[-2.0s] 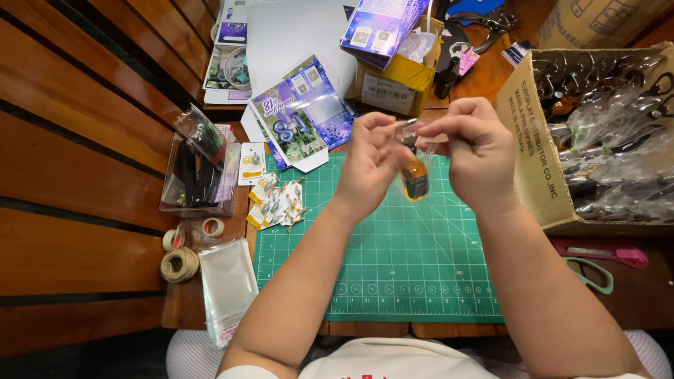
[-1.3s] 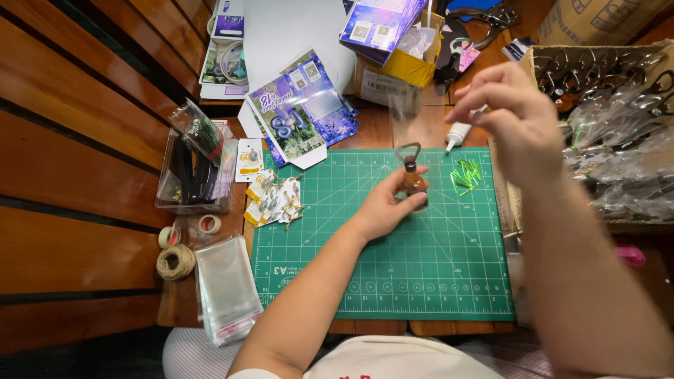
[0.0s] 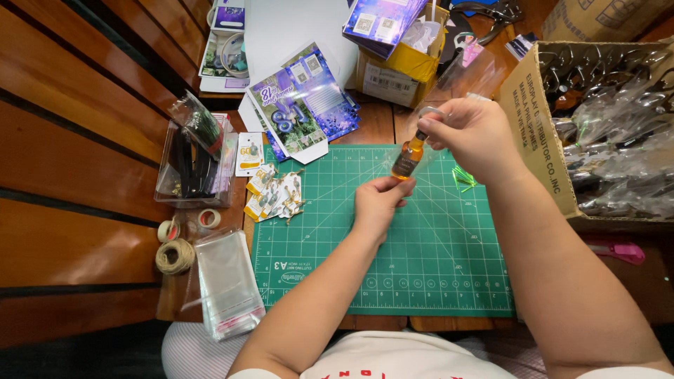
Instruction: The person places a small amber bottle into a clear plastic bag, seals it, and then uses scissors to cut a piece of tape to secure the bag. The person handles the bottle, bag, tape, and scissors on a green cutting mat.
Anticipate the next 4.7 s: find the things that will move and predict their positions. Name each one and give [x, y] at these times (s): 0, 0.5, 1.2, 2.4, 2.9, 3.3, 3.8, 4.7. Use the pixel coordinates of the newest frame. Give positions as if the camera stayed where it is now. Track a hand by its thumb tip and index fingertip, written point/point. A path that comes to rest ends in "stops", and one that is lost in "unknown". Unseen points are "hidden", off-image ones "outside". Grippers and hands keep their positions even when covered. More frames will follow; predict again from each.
small amber bottle: [408, 157] [396, 154] [405, 176] [402, 185] stops
clear plastic bag: [440, 111] [430, 114] [421, 142] [417, 169] [415, 172] stops
left hand: [415, 182]/[409, 181] [401, 172]/[400, 181] [412, 204]/[399, 162] [404, 205]/[401, 176] [386, 207]/[387, 183] [385, 203]/[386, 190] [383, 200]/[383, 195] [407, 176]/[407, 164]
right hand: [420, 123]/[428, 124] [410, 121]/[415, 127] [407, 162]/[412, 152] [411, 195]/[409, 191] [421, 201]/[422, 194] [399, 216]/[409, 179] [399, 210]/[408, 192] [430, 177]/[434, 165]

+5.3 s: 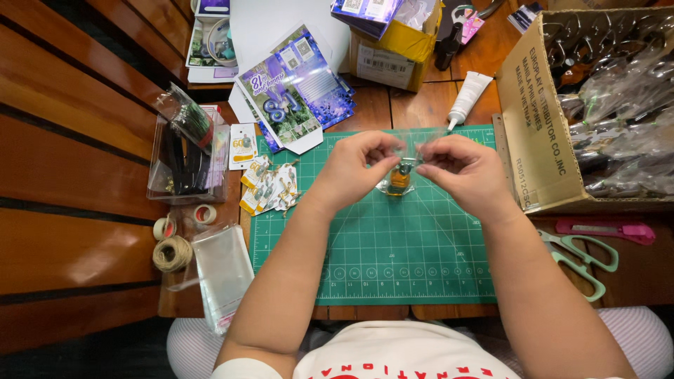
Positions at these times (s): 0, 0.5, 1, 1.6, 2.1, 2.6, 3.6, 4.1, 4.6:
left hand: [396, 161]/[401, 147] [382, 192]/[384, 181] [384, 190]/[385, 185] [403, 163]/[402, 154] [407, 171]/[405, 166] [407, 165]/[407, 156] [418, 159]/[422, 156] [413, 165]/[413, 157] [412, 168]/[414, 157]
right hand: [418, 169]/[422, 153] [394, 202]/[404, 185] [399, 198]/[407, 185] [423, 166]/[427, 153] [420, 163]/[421, 158] [416, 185]/[416, 153] [416, 164]/[421, 153] [418, 162]/[418, 158] [422, 163]/[419, 154]

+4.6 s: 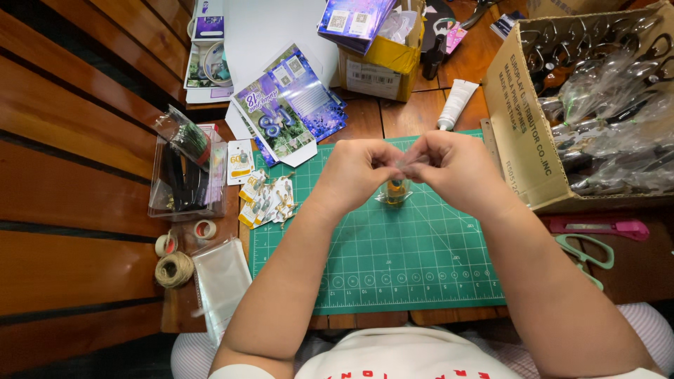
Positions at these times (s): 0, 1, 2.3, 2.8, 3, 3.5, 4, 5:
small amber bottle: [395, 191] [391, 191] [385, 202] [389, 204] [391, 203] [392, 205] [394, 202] [391, 193]
clear plastic bag: [398, 179] [394, 182] [386, 188] [390, 189] [393, 187] [395, 187] [396, 188] [393, 183]
green twist tie: hidden hidden [458, 151] [429, 167] [409, 181] [400, 180] [401, 174] hidden
left hand: [400, 176]/[400, 166] [400, 173]/[398, 170] [391, 175]/[389, 175] [393, 174]/[389, 177] [396, 174]/[395, 175] [396, 173]/[401, 179] [389, 178]/[395, 179] [394, 171]/[397, 174]
right hand: [409, 170]/[405, 162] [469, 150]/[467, 137] [464, 154]/[467, 150] [434, 174]/[438, 160] [411, 187]/[422, 179] [400, 177]/[407, 180] [407, 176]/[416, 171] [401, 170]/[394, 143]

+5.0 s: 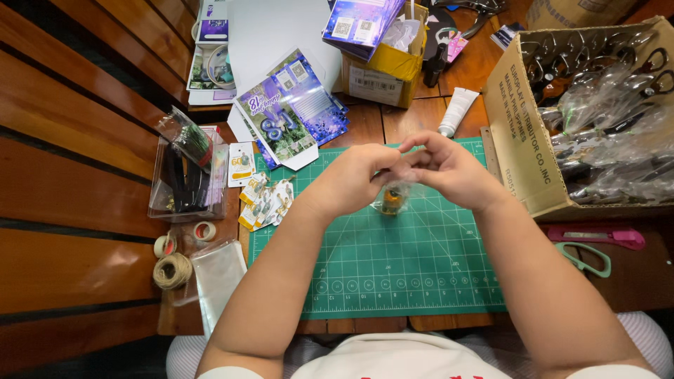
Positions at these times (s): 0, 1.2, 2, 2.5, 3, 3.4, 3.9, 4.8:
clear plastic bag: [395, 188] [394, 191] [399, 191] [397, 189] [398, 189] [400, 188] [397, 185] [413, 136]
left hand: [396, 177]/[399, 180] [395, 181]/[391, 165] [404, 184]/[401, 172] [400, 183]/[396, 180] [402, 183]/[399, 178] [403, 183]/[402, 177] [404, 178]/[401, 175] [402, 144]/[399, 140]
right hand: [403, 177]/[397, 149] [398, 181]/[397, 164] [399, 180]/[400, 167] [397, 179]/[402, 170] [407, 179]/[405, 161] [405, 177]/[408, 149] [447, 252]/[450, 240] [264, 192]/[265, 184]

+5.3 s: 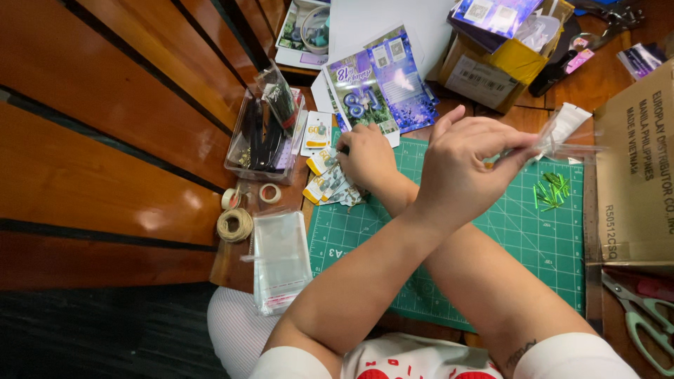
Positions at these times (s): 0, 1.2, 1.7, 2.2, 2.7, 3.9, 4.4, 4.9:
small amber bottle: hidden hidden [492, 190] [490, 207] [491, 207] [486, 209] stops
clear plastic bag: [553, 145] [566, 144] [510, 174] [506, 189] stops
white and yellow paper tag: [344, 154] hidden hidden [510, 219] [528, 211] [513, 217] [495, 207] [503, 203]
left hand: [536, 149]/[534, 143] [544, 153]/[544, 146] [519, 167]/[517, 159] [513, 185]/[513, 179] [515, 185]/[515, 178] [512, 185]/[510, 176] [509, 184]/[507, 175] [508, 181]/[510, 172]
right hand: [341, 158]/[342, 150] [371, 162]/[371, 158] [501, 239]/[508, 232] [528, 200]/[570, 167] [529, 180]/[564, 143] [518, 192]/[555, 141] [513, 193]/[537, 146] [517, 184]/[524, 172]

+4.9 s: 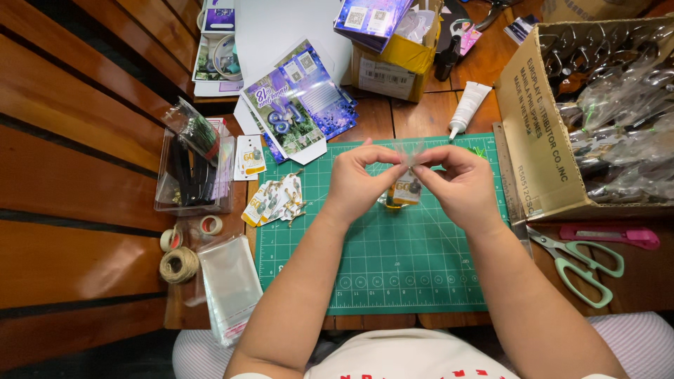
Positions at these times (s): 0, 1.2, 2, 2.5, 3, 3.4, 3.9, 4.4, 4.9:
clear plastic bag: [403, 174] [402, 174] [403, 182] [398, 181] [409, 163] [402, 166] [393, 168] [387, 169] [386, 175]
white and yellow paper tag: [406, 188] [404, 191] [401, 193] [397, 193] [386, 185] [382, 185] [376, 182] stops
left hand: [406, 168]/[404, 159] [411, 172]/[404, 158] [410, 177]/[406, 163] [405, 175]/[402, 149] [412, 175]/[406, 161] [405, 169]/[400, 162] [401, 167]/[395, 162] [394, 164]/[388, 166] [402, 165]/[398, 158]
right hand: [414, 169]/[417, 156] [412, 165]/[417, 139] [408, 172]/[402, 165] [411, 171]/[409, 168] [409, 172]/[410, 166] [405, 168]/[407, 166] [401, 167]/[401, 169] stops

